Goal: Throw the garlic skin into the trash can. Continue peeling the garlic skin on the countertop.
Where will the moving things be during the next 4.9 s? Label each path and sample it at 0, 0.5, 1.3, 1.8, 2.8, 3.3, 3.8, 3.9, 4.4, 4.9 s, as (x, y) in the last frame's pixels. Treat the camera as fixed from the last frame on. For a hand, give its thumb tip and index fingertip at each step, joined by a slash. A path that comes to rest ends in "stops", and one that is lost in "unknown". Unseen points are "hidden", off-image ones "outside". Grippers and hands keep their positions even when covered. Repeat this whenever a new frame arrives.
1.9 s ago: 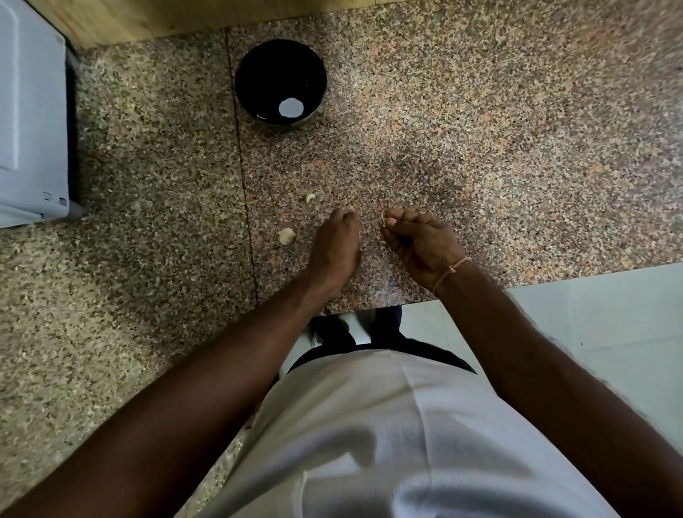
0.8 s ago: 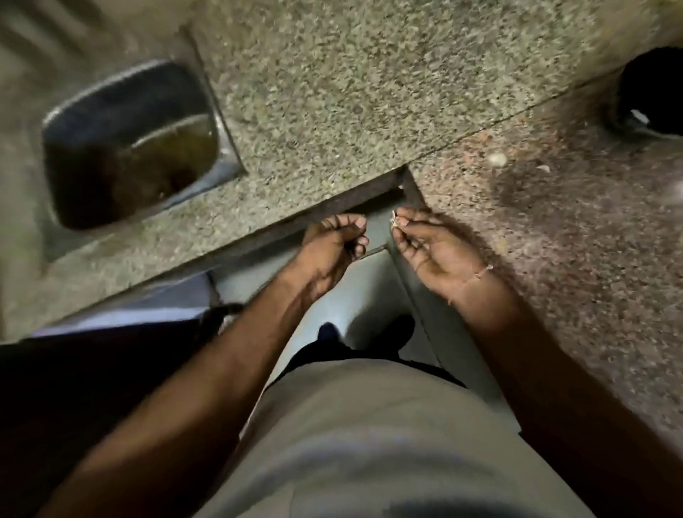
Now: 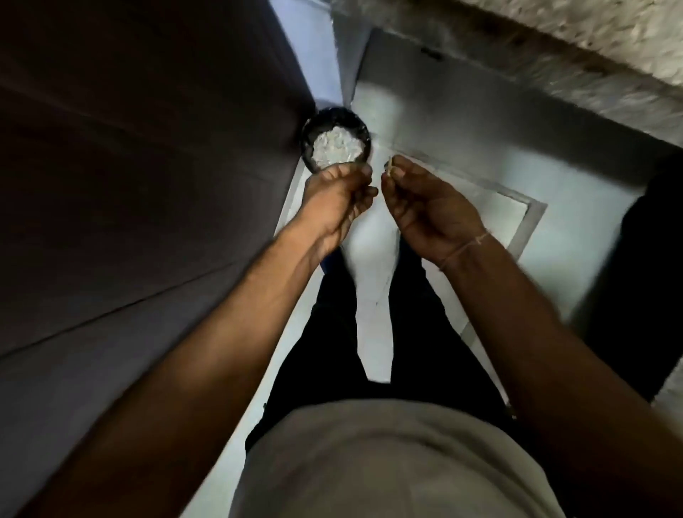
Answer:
bits of papery garlic skin: (388, 167) (349, 146) hidden hidden hidden hidden hidden hidden hidden hidden
left hand: (365, 178)/(366, 175) (337, 158)/(339, 155) (332, 147)/(335, 136) (330, 147)/(331, 139) (330, 151)/(331, 143) (331, 145)/(336, 128) (320, 80)/(324, 104) (347, 82)/(353, 84) outside outside
right hand: (390, 181)/(388, 163) (352, 151)/(349, 144) (340, 129)/(332, 121) (342, 137)/(334, 135) (341, 140)/(330, 130) (341, 138)/(331, 130) (359, 84)/(351, 81) (384, 63)/(379, 50) outside outside

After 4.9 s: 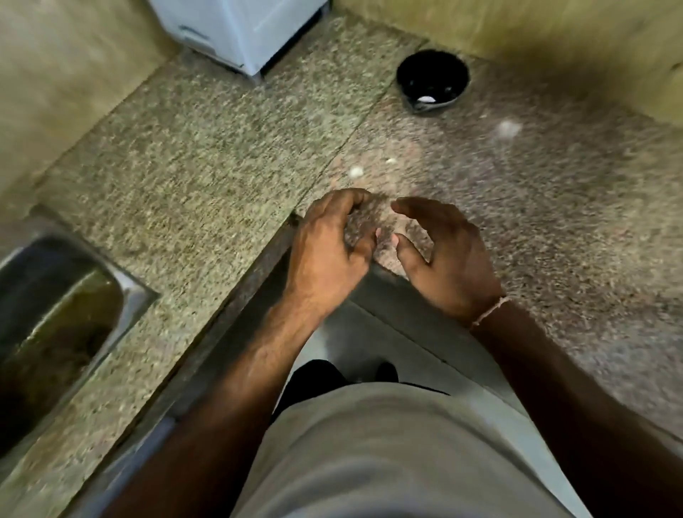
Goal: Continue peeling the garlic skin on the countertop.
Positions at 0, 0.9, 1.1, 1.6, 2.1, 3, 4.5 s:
garlic bulb: (355, 172) (355, 172) (355, 172) (355, 172) (355, 172) (356, 170) (451, 69)
small peeled garlic clove: (392, 160) (391, 154) (390, 157) (406, 121) (410, 108) (416, 85) (416, 85)
left hand: (368, 233)/(367, 202) (393, 155)/(391, 151) (391, 156)/(389, 154) (406, 111)/(404, 108) (421, 79)/(417, 76) (347, 171)/(349, 167) (440, 67)/(443, 65)
right hand: (402, 238)/(403, 205) (419, 151)/(425, 137) (421, 150)/(425, 139) (432, 115)/(439, 104) (435, 85)/(443, 71) (363, 168)/(363, 165) (445, 85)/(463, 71)

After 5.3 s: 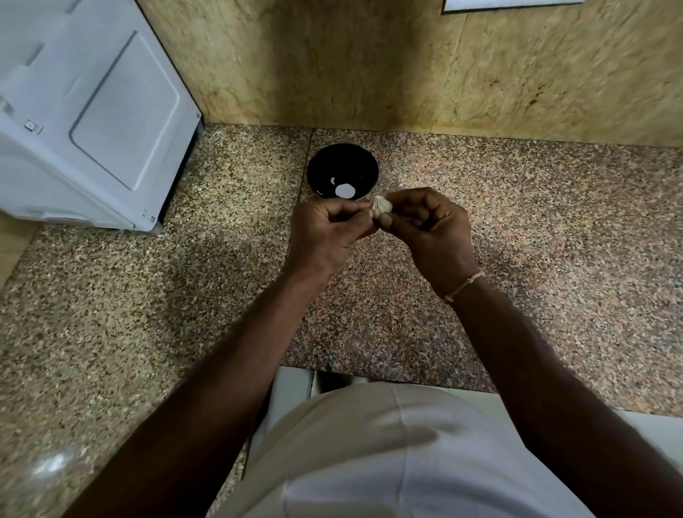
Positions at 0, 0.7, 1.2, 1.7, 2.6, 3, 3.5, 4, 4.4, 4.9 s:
garlic bulb: (381, 206) (379, 208) (376, 207) (351, 217) (300, 287) stops
garlic clove with skin: hidden hidden hidden (335, 229) (287, 296) (364, 285) (364, 287) (339, 290) stops
left hand: (372, 214)/(371, 205) (368, 215)/(370, 211) (367, 213)/(368, 209) (329, 233)/(329, 233) (286, 296)/(289, 297) (358, 285)/(360, 287) (348, 289)/(353, 285) (322, 300)/(323, 305) (317, 301)/(319, 305) (336, 296)/(333, 306)
right hand: (386, 224)/(393, 205) (382, 223)/(388, 206) (381, 222)/(387, 207) (358, 230)/(357, 219) (330, 281)/(323, 272) (373, 292)/(370, 278) (368, 286)/(367, 281) (343, 289)/(342, 286) stops

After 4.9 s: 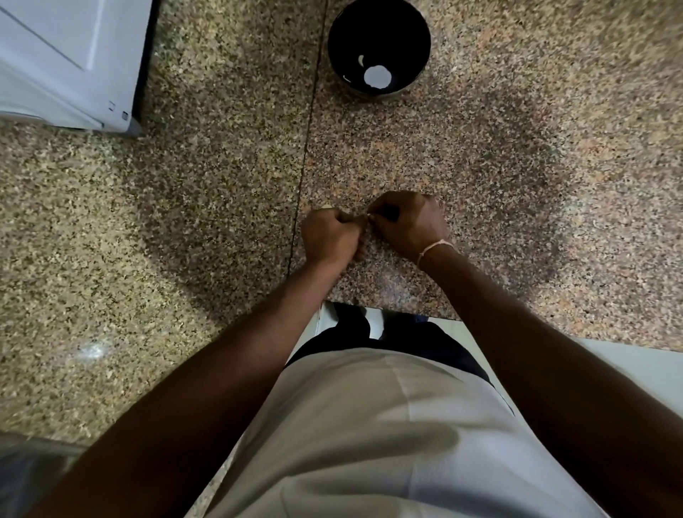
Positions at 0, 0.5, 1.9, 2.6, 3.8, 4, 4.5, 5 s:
garlic clove with skin: (369, 216) (368, 217) hidden hidden (389, 214) (389, 212) (394, 209) (406, 212)
left hand: (364, 221)/(360, 233) (357, 228)/(357, 233) (357, 217)/(355, 229) (365, 223)/(345, 208) (383, 218)/(384, 221) (381, 216)/(384, 220) (386, 210)/(388, 216) (389, 216)/(393, 225)
right hand: (378, 214)/(372, 208) (377, 214)/(372, 208) (365, 217)/(369, 209) (376, 214)/(378, 206) (398, 216)/(392, 209) (398, 215)/(394, 208) (400, 216)/(397, 205) (415, 213)/(409, 206)

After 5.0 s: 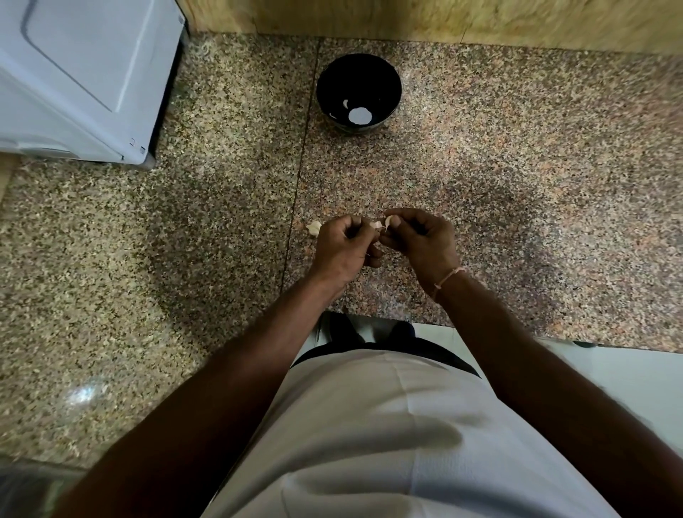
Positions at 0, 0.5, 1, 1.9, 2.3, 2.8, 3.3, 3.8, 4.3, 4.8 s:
garlic clove with skin: (386, 222) (399, 220) (390, 230) (379, 222) (380, 221) (379, 226) (369, 221) (368, 213) stops
left hand: (371, 225)/(375, 233) (367, 230)/(367, 235) (358, 235)/(363, 231) (375, 223)/(374, 221) (377, 224)/(377, 220) (374, 228)/(376, 223) (361, 224)/(365, 221) (362, 215)/(362, 213) stops
right hand: (395, 223)/(389, 217) (404, 223)/(399, 218) (396, 234)/(394, 228) (391, 219)/(388, 224) (392, 214)/(391, 223) (386, 210)/(389, 217) (383, 222)/(380, 219) (378, 214)/(376, 217) (379, 208)/(380, 214) (382, 207)/(383, 211)

